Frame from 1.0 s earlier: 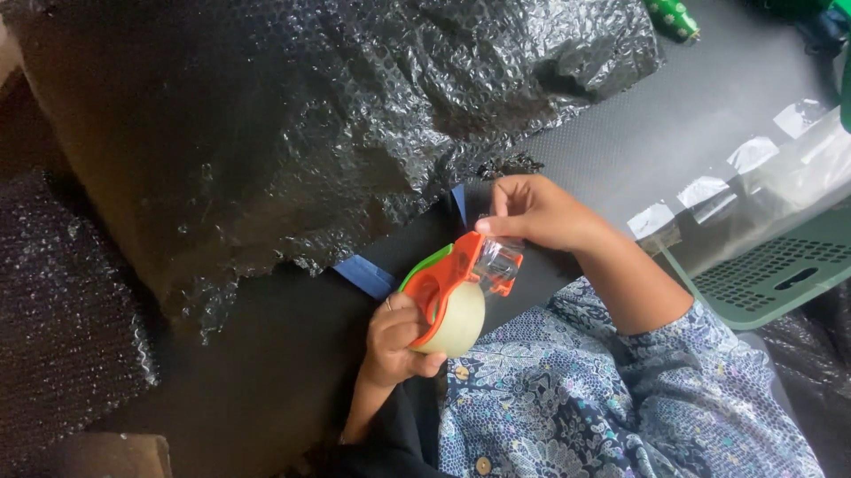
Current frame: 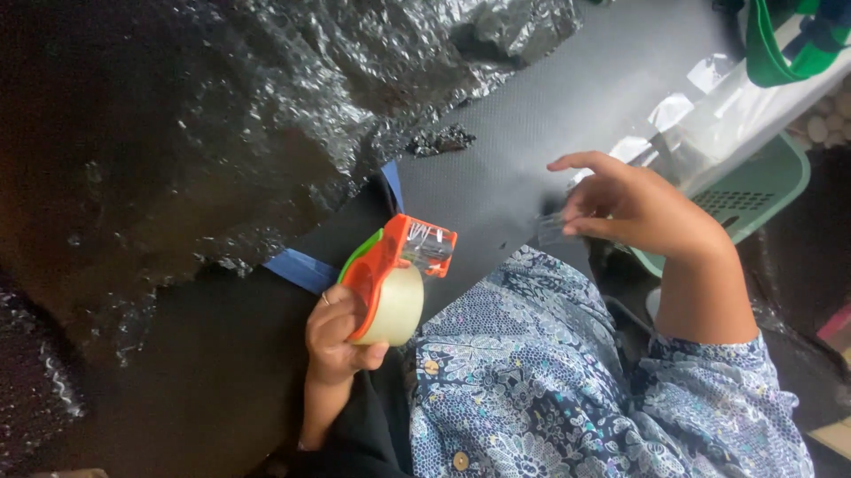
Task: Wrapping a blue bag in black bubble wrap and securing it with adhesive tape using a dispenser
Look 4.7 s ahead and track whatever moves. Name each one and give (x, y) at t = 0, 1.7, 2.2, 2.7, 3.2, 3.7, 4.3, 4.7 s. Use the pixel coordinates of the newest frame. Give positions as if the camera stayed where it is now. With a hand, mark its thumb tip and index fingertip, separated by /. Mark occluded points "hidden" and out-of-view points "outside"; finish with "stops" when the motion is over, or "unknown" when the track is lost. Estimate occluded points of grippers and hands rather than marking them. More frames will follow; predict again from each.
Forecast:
orange tape dispenser with clear tape roll: (392, 281) (386, 282) (389, 263) (388, 262) (391, 261) (394, 269) (399, 269) (401, 271)
piece of clear tape: (552, 227) (533, 227) stops
piece of clear tape: hidden hidden hidden hidden hidden hidden (435, 200) (440, 224)
left hand: (388, 345)/(358, 339) (387, 338)/(371, 320) (379, 333)/(371, 306) (396, 334)/(380, 312) (392, 333)/(376, 312) (397, 343)/(362, 328) (400, 343)/(374, 322) (396, 343)/(372, 323)
right hand: (569, 230)/(550, 175) (841, 149)/(812, 158) (458, 238)/(465, 195) (420, 230)/(426, 236) (414, 268)/(428, 261) (492, 287)/(504, 285) (427, 171)/(452, 171) (419, 204)/(440, 197)

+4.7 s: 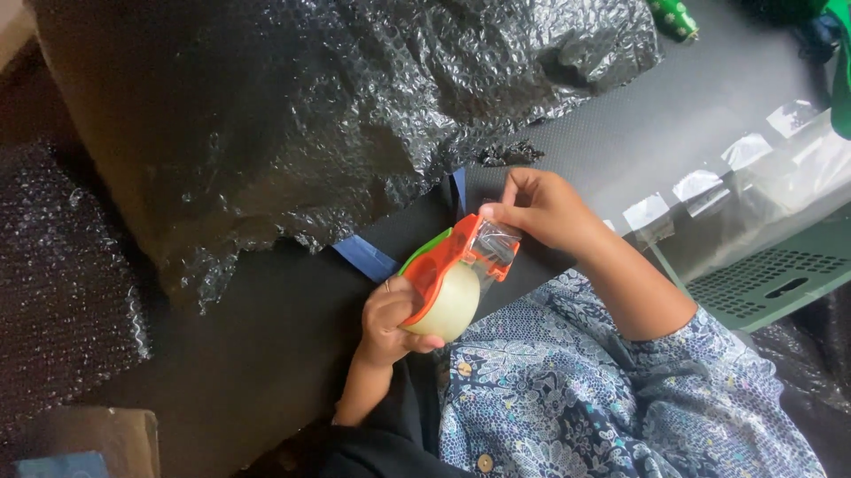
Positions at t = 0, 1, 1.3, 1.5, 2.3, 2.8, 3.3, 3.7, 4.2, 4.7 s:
orange tape dispenser with clear tape roll: (452, 280) (441, 279) (440, 279) (442, 280) (447, 278) (137, 359) (149, 346) (121, 371) stops
blue bag in black bubble wrap: (339, 109) (339, 109) (339, 109) (339, 109) (339, 109) (339, 109) (339, 109) (387, 175) (370, 146) (311, 91)
piece of clear tape: (497, 239) (556, 273) (555, 272) (547, 268) (556, 282) stops
left hand: (443, 345)/(420, 324) (443, 347)/(419, 327) (443, 349)/(418, 329) (442, 349)/(418, 329) (444, 351)/(407, 334) (180, 401)/(172, 405) (182, 333)/(123, 335) (206, 245)/(151, 243) (197, 295)/(117, 273) (354, 210)/(361, 199)
right hand: (482, 217)/(502, 213) (565, 284)/(560, 226) (561, 281)/(553, 227) (557, 276)/(553, 225) outside (694, 213)/(693, 211) (640, 129)/(664, 43) (623, 77)/(621, 37) (645, 69)/(654, 48) (509, 265)/(472, 252)

